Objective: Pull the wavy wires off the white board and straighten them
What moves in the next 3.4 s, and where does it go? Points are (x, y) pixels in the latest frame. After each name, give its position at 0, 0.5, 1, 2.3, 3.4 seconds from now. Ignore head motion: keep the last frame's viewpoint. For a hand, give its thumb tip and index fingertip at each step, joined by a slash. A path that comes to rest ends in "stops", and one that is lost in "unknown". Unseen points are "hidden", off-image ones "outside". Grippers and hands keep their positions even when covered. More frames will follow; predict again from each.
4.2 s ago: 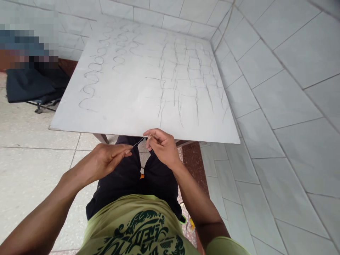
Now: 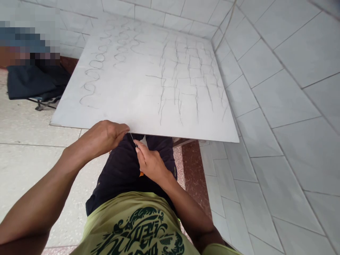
thin metal wire: (133, 140) (136, 138) (148, 138) (155, 150) (155, 100)
left hand: (125, 132)/(124, 139) (128, 130)/(129, 132) (130, 133)/(132, 126) (129, 143)/(132, 133) (126, 94)/(126, 90)
right hand: (136, 152)/(133, 140) (141, 150)/(137, 152) (151, 147)/(146, 149) (157, 164)/(152, 165) (168, 109)/(165, 115)

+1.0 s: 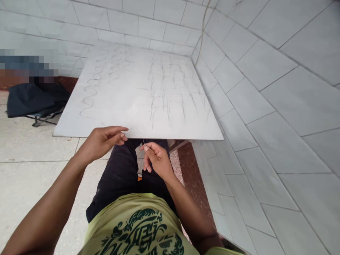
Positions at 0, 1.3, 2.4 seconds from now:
thin metal wire: (142, 140) (148, 148) (146, 109)
left hand: (126, 136)/(128, 131) (125, 141)/(127, 135) (122, 105)/(121, 101)
right hand: (145, 147)/(141, 150) (151, 160)/(147, 163) (157, 115)/(155, 120)

